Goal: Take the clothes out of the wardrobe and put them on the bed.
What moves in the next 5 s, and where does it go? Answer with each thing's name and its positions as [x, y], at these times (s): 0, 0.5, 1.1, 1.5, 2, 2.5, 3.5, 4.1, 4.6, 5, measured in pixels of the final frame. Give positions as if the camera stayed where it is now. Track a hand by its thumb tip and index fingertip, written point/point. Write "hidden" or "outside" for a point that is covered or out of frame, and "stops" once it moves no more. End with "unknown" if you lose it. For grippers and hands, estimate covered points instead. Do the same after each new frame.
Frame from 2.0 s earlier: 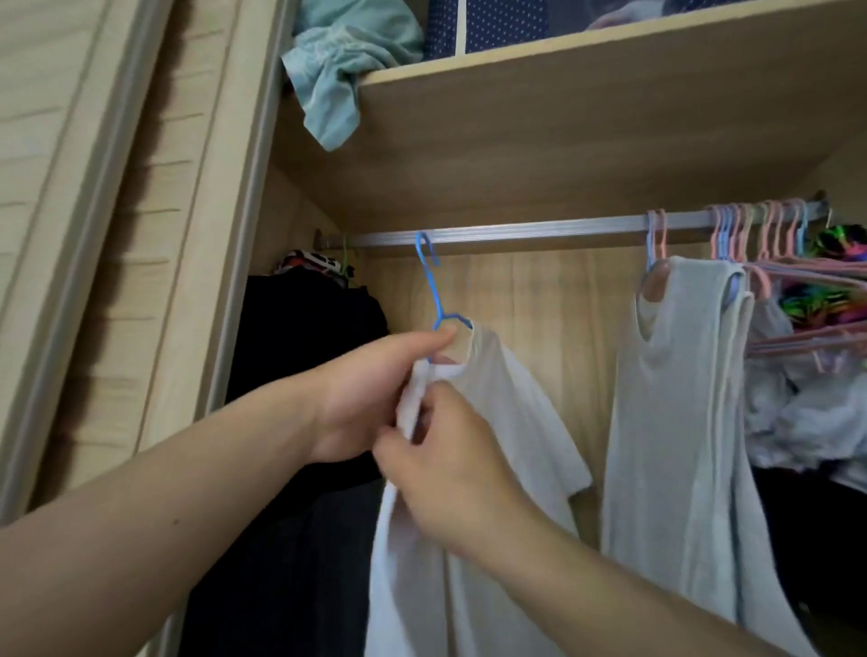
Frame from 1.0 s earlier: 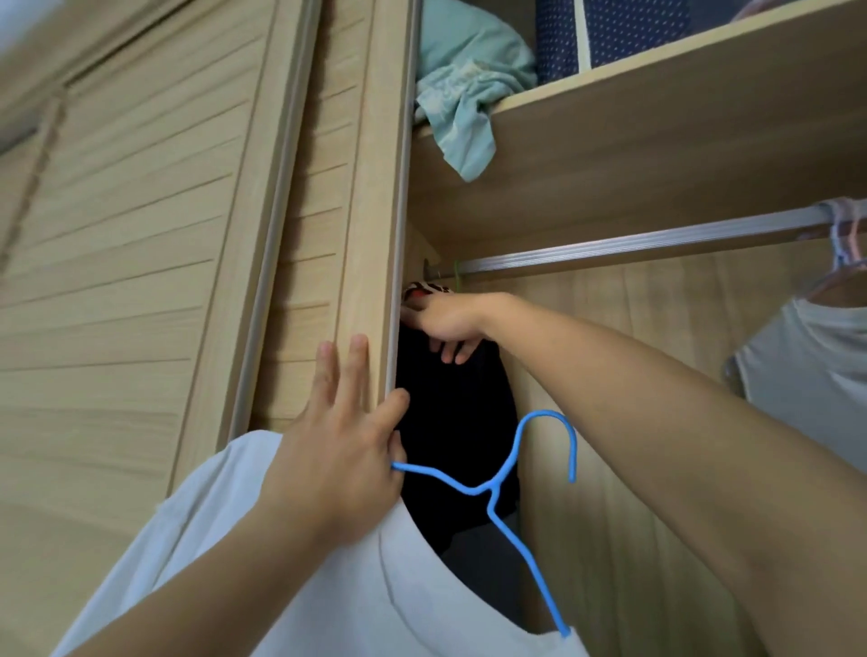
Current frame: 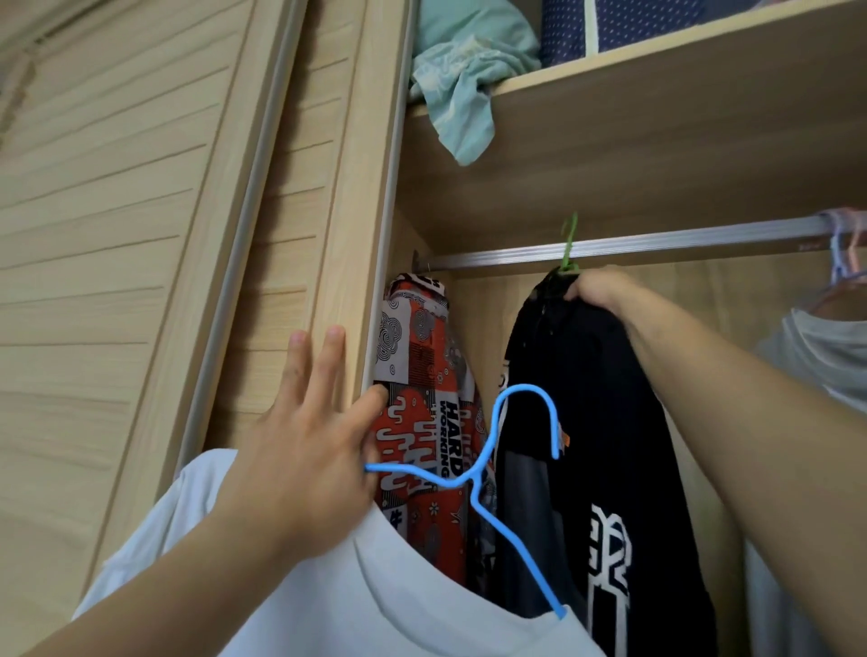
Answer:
white T-shirt on blue hanger: [359, 616] outside hidden hidden hidden hidden hidden hidden hidden hidden
black and grey hooded jacket on green hanger: [610, 474] outside hidden hidden hidden hidden hidden hidden hidden hidden
left hand: [373, 427]/[370, 394] [391, 461]/[380, 404] unknown
right hand: [561, 297]/[571, 297] [718, 505]/[672, 464] unknown

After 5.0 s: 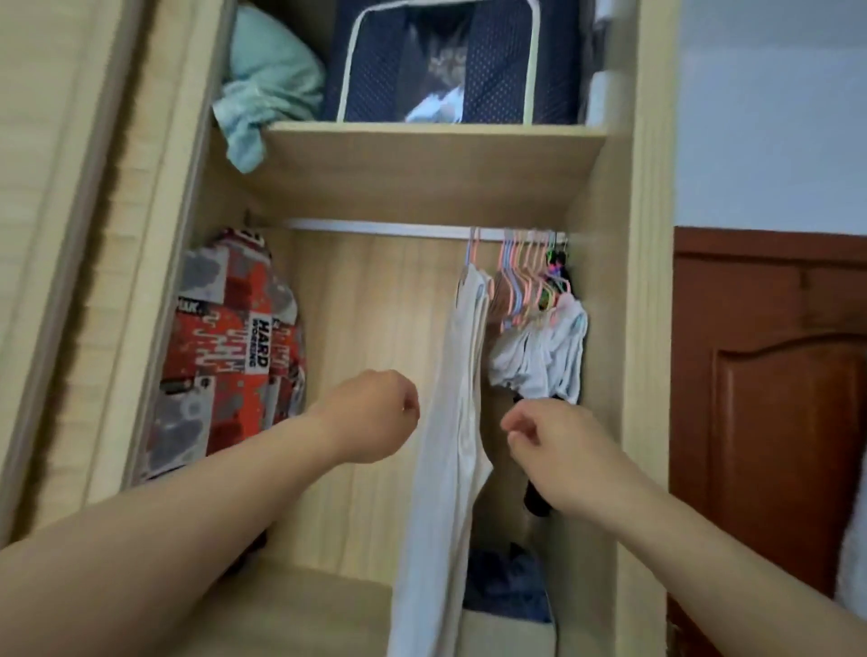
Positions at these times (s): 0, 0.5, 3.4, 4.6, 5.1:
white tank top on lavender hanger: [440, 474] [440, 474] [226, 465] outside hidden
left hand: [409, 407]/[415, 418] [336, 333]/[338, 345] [244, 397]/[250, 390] outside unknown
right hand: [511, 429]/[498, 430] [462, 272]/[467, 265] [401, 254]/[398, 249] outside unknown

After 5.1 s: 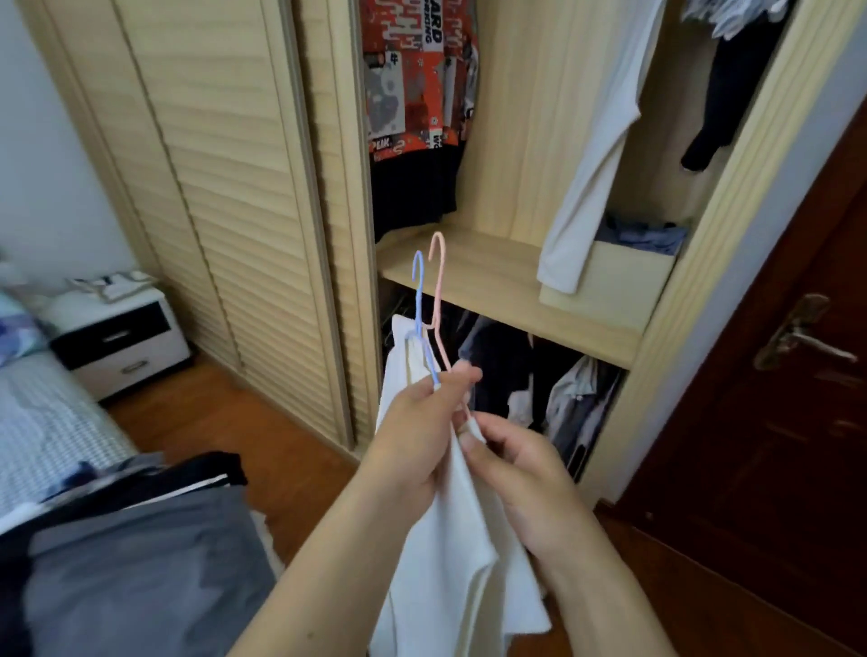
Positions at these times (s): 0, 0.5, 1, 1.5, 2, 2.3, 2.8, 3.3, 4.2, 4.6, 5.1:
white tank top on lavender hanger: [433, 555] [423, 581] outside outside hidden hidden hidden hidden hidden hidden hidden
white tank top on pink hanger: [508, 569] [466, 592] outside outside outside outside hidden hidden hidden hidden hidden
white sleeveless shirt with dark label on pink hanger: [603, 156] [603, 156] [603, 156] [603, 156] [603, 156] [603, 156] [603, 156] [603, 156] [530, 65] [380, 138] [364, 119]
left hand: [468, 373]/[483, 384] [430, 413]/[433, 421] outside outside [111, 639]/[142, 620] [402, 474]/[415, 471] [520, 116]/[533, 124] outside/[471, 15] outside outside outside
right hand: [458, 431]/[434, 424] [414, 500]/[406, 439] outside outside [194, 598]/[194, 584] [466, 471]/[460, 466] [576, 154]/[559, 145] outside outside outside/[413, 2] outside

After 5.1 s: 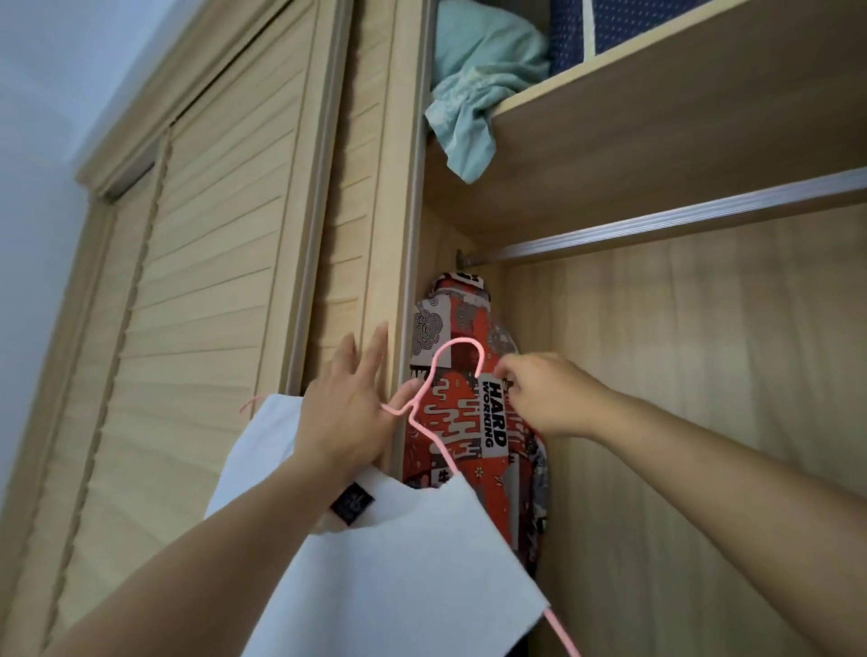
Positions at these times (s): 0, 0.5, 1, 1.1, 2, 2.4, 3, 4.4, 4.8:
white sleeveless shirt with dark label on pink hanger: [393, 576] [450, 546] [469, 539] [467, 539] [422, 625] outside hidden hidden hidden
red and white printed jacket on hanger: [474, 420] [452, 409] [547, 408] [552, 412] [605, 581] hidden hidden hidden hidden
left hand: [419, 378]/[380, 321] [406, 381]/[372, 321] [404, 383]/[372, 323] [405, 383]/[373, 325] [402, 381]/[372, 325] [351, 418]/[347, 418] unknown
right hand: [515, 384]/[491, 377] [421, 325]/[422, 325] [563, 320]/[571, 291] [548, 321]/[562, 309] [614, 433]/[625, 443] unknown

